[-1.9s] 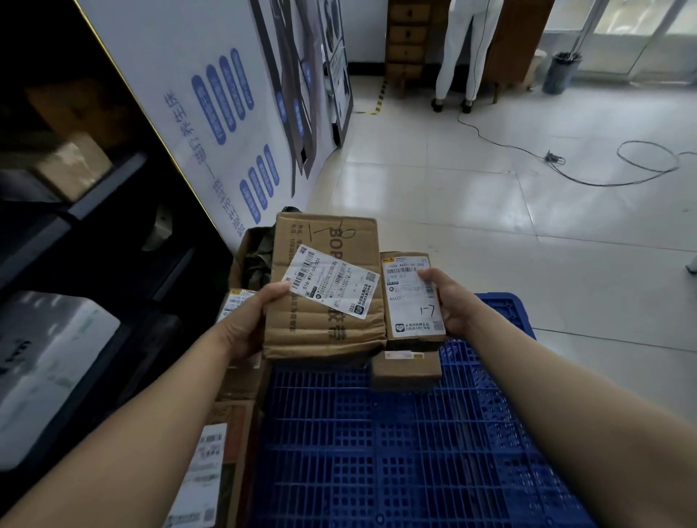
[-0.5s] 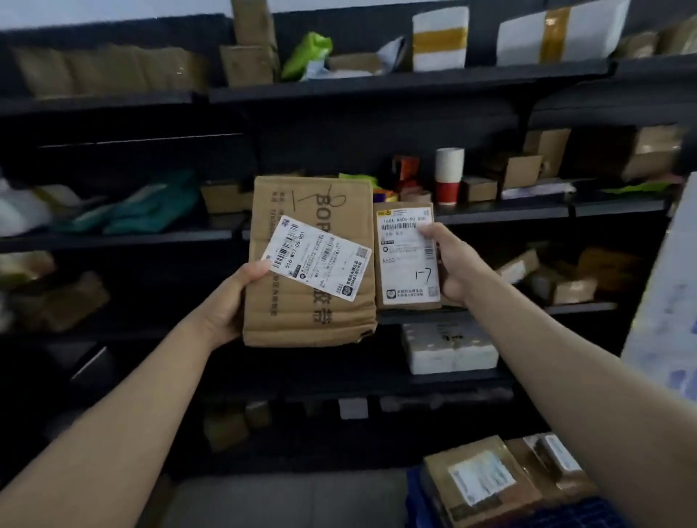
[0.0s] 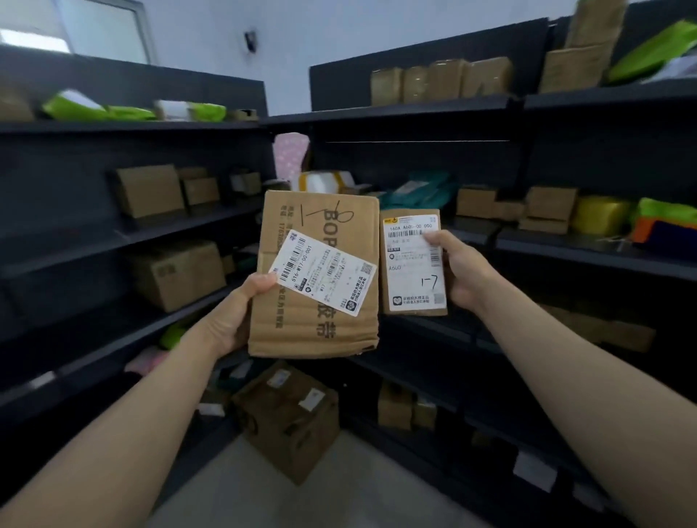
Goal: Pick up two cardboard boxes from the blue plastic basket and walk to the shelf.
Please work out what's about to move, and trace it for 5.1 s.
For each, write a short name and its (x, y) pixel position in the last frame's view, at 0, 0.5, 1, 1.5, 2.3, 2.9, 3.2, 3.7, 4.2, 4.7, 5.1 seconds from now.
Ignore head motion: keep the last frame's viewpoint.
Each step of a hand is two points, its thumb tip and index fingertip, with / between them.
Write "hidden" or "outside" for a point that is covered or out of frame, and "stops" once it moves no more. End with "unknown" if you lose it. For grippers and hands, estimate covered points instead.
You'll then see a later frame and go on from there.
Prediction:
large BOPP-printed cardboard box: (317, 274) (76, 320) outside outside outside outside outside outside outside outside outside
small cardboard box labeled 1-7: (413, 262) (168, 281) outside outside outside outside outside outside outside outside outside
left hand: (279, 277)/(295, 281) (16, 330)/(52, 336) outside unknown
right hand: (423, 236)/(411, 239) (195, 258)/(190, 262) outside outside outside outside outside outside outside outside outside

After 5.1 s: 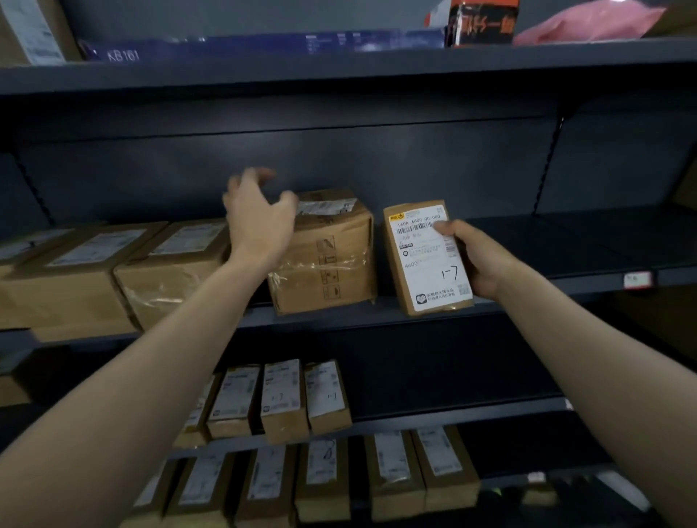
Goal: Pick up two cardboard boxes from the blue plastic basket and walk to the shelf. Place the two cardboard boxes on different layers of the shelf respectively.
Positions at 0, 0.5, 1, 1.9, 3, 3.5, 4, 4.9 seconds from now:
small cardboard box labeled 1-7: (429, 258) (460, 368) (397, 391) (398, 388) hidden hidden hidden hidden
left hand: (285, 188)/(270, 172) (418, 337)/(417, 320) (365, 374)/(366, 358) (382, 370)/(382, 359) unknown
right hand: (431, 227)/(420, 235) (433, 326)/(420, 331) (389, 371)/(389, 375) (400, 371)/(401, 374) unknown

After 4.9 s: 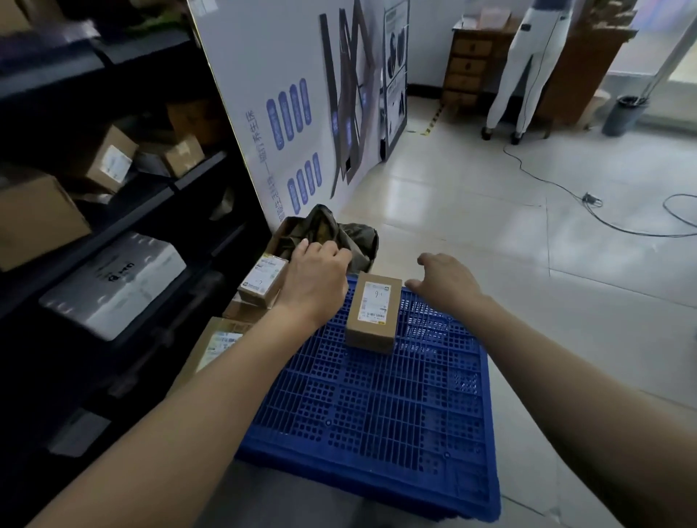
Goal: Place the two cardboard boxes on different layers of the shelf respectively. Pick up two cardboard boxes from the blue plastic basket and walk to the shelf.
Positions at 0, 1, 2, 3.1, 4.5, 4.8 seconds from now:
plain medium cardboard box labeled 1-6: (374, 311) (373, 310) (338, 309) (307, 309) (306, 273) (305, 247)
small cardboard box labeled 1-7: (264, 279) (264, 279) (264, 279) (258, 273) (267, 271) (253, 239)
left hand: (342, 268)/(346, 255) (329, 290)/(335, 281) (304, 297)/(307, 288) (259, 289)/(250, 275) (259, 273)/(251, 275) (239, 244)/(248, 245)
right hand: (404, 279)/(420, 262) (383, 312)/(390, 325) (339, 313)/(367, 295) (301, 310)/(327, 287) (296, 275)/(321, 266) (300, 251)/(319, 244)

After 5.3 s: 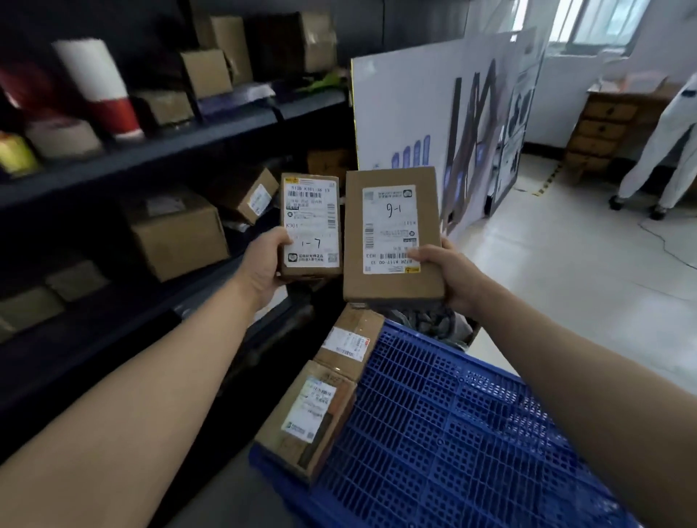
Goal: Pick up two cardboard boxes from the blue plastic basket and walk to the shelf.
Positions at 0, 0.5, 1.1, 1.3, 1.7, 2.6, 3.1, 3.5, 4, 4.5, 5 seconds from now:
plain medium cardboard box labeled 1-6: (393, 235) (91, 280) hidden hidden hidden hidden hidden hidden hidden hidden hidden
small cardboard box labeled 1-7: (310, 225) outside hidden hidden hidden hidden hidden hidden hidden hidden hidden
left hand: (292, 239)/(311, 231) outside unknown
right hand: (403, 260)/(412, 242) (120, 322)/(145, 258) unknown

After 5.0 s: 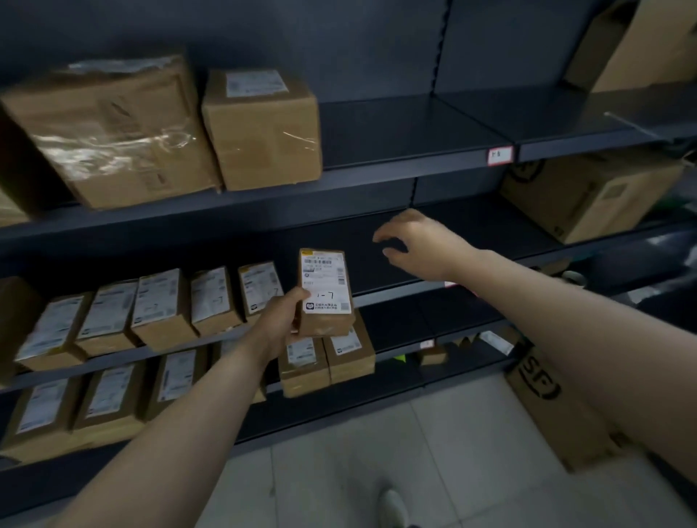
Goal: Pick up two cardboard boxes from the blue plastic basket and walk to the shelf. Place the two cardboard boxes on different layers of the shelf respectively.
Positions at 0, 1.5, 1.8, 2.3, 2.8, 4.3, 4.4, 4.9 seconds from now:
small cardboard box labeled 1-7: (325, 290) (335, 246) hidden hidden hidden hidden hidden hidden
left hand: (310, 293)/(317, 296) (472, 210)/(474, 197) outside unknown
right hand: (384, 248)/(374, 233) (513, 222)/(510, 192) outside unknown

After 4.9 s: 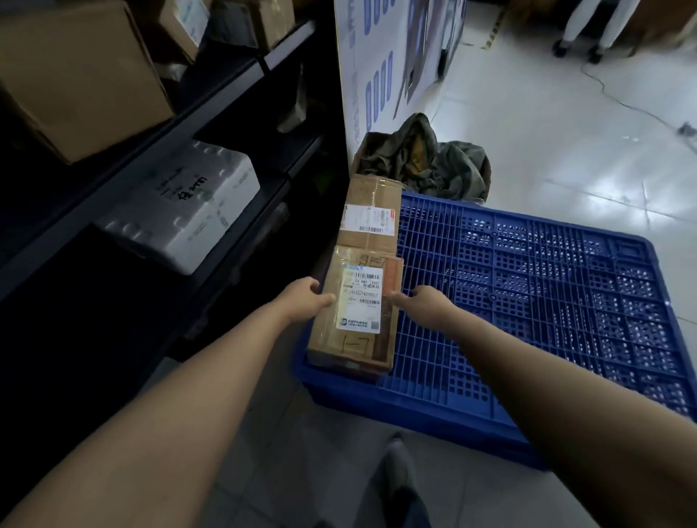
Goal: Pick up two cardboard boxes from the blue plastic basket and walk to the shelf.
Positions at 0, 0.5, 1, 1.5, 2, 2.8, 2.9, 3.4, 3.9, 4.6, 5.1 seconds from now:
cardboard box with orange and dark stripe: (357, 308) (356, 313) (311, 268) (292, 209) (292, 223) (294, 230) (290, 225) (273, 168) outside hidden hidden
taped cardboard box with red-cornered label: (370, 214) (370, 214) (370, 214) (371, 220) (369, 227) (365, 219) (364, 212) (377, 145) outside hidden hidden
left hand: (336, 294)/(316, 282) (339, 305)/(322, 298) (279, 245)/(267, 240) (266, 187)/(258, 184) (280, 200)/(271, 194) (279, 208)/(286, 213) (274, 205)/(282, 207) (228, 123)/(229, 128) unknown
right hand: (388, 291)/(410, 315) (382, 289)/(379, 317) (340, 216)/(345, 244) (376, 215)/(395, 221) (383, 234)/(394, 218) (370, 210)/(380, 211) (368, 203)/(379, 203) (383, 125)/(405, 120) outside unknown

